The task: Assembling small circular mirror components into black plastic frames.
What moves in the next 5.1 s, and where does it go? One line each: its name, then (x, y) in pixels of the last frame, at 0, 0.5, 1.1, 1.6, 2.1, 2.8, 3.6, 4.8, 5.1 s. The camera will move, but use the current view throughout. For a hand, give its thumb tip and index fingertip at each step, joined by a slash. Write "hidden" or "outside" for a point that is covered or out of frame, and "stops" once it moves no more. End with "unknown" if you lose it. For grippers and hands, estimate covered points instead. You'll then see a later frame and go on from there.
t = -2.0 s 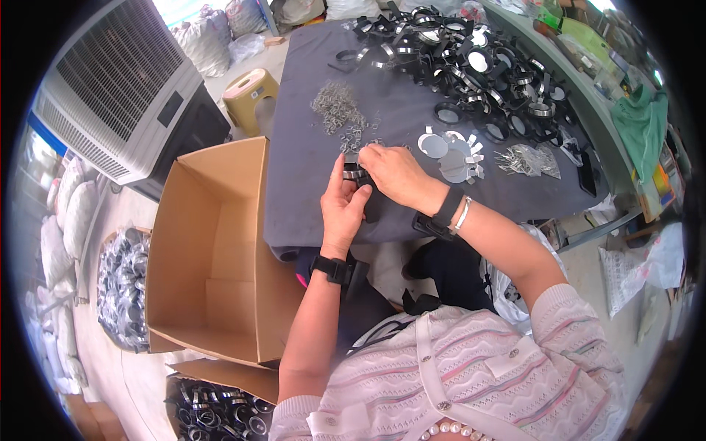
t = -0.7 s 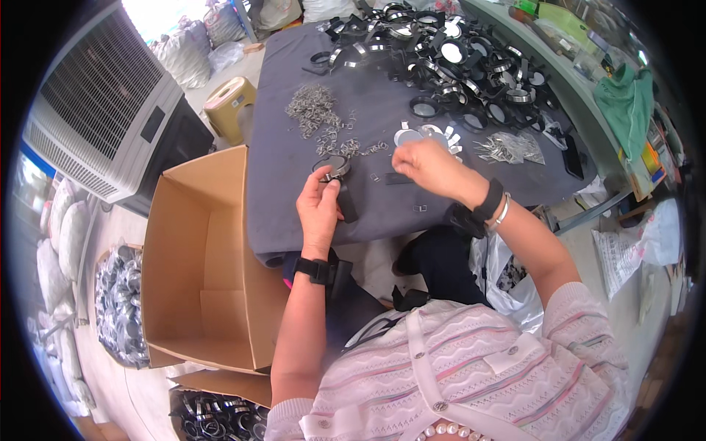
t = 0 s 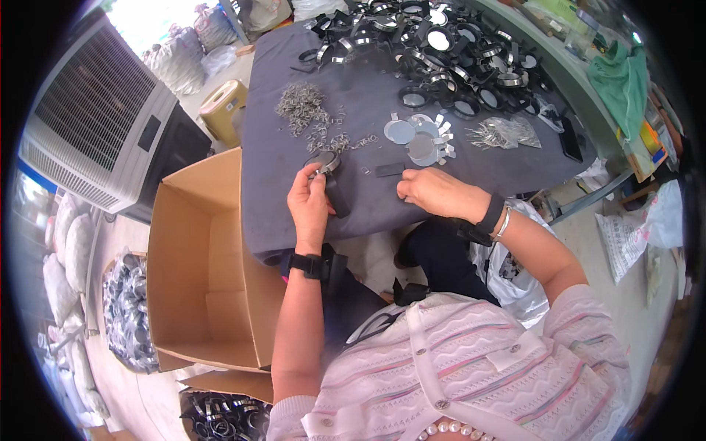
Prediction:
small wire spring: (402, 198) (404, 200) (323, 174) (318, 174) hidden hidden hidden hidden hidden
thin metal pin: hidden hidden hidden hidden hidden hidden (382, 152) (330, 167) hidden
right hand: (410, 201)/(410, 196) (414, 200)/(416, 197) (335, 175)/(336, 169) (334, 173)/(334, 168) (331, 178)/(330, 173) (469, 126)/(469, 128) (389, 153)/(388, 151) (336, 166)/(332, 165) (320, 171)/(320, 170)

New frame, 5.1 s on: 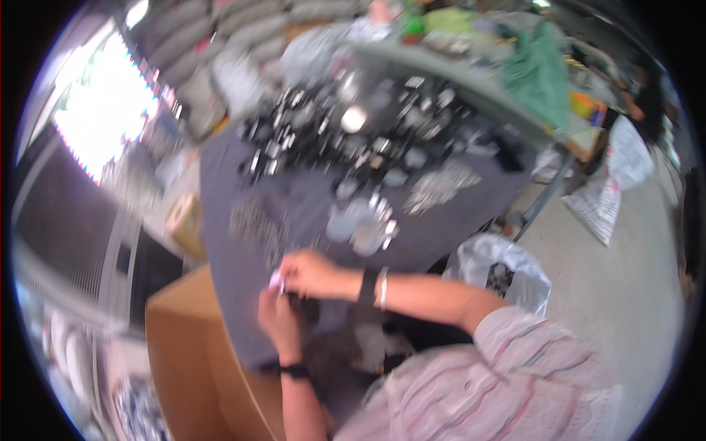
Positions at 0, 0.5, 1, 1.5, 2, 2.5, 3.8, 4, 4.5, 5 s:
round metal mirror assembly with black handle: (289, 291) (285, 289) (278, 300) (285, 286) (297, 286) (296, 292) (249, 130) hidden hidden hidden
flat black tool: (341, 265) (341, 265) (341, 265) (341, 265) (337, 265) (302, 282) (340, 283) stops
left hand: (281, 297)/(281, 288) (278, 291)/(280, 283) (273, 300)/(268, 292) (276, 295)/(275, 296) (285, 293)/(284, 296) (288, 293)/(288, 295) (222, 188)/(219, 181) (256, 201)/(248, 191) outside outside
right hand: (283, 284)/(282, 283) (285, 284)/(282, 276) (281, 299)/(285, 286) (329, 256)/(325, 250) (343, 270)/(336, 263) (299, 294)/(298, 286) (340, 285)/(347, 278) (337, 288)/(345, 280) (339, 288)/(342, 280) (341, 283)/(337, 274)

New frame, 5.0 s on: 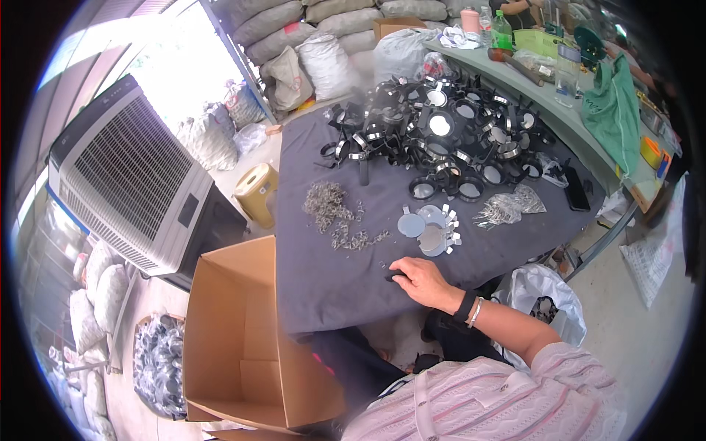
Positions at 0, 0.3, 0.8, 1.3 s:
flat black tool: (395, 275) (395, 264) (401, 255) (401, 255)
left hand: outside (247, 416)/(238, 416) (345, 290)/(325, 273) (348, 295)/(332, 284)
right hand: (397, 278)/(396, 268) (398, 269)/(396, 258) (398, 159)/(399, 145) (387, 103)/(390, 99)

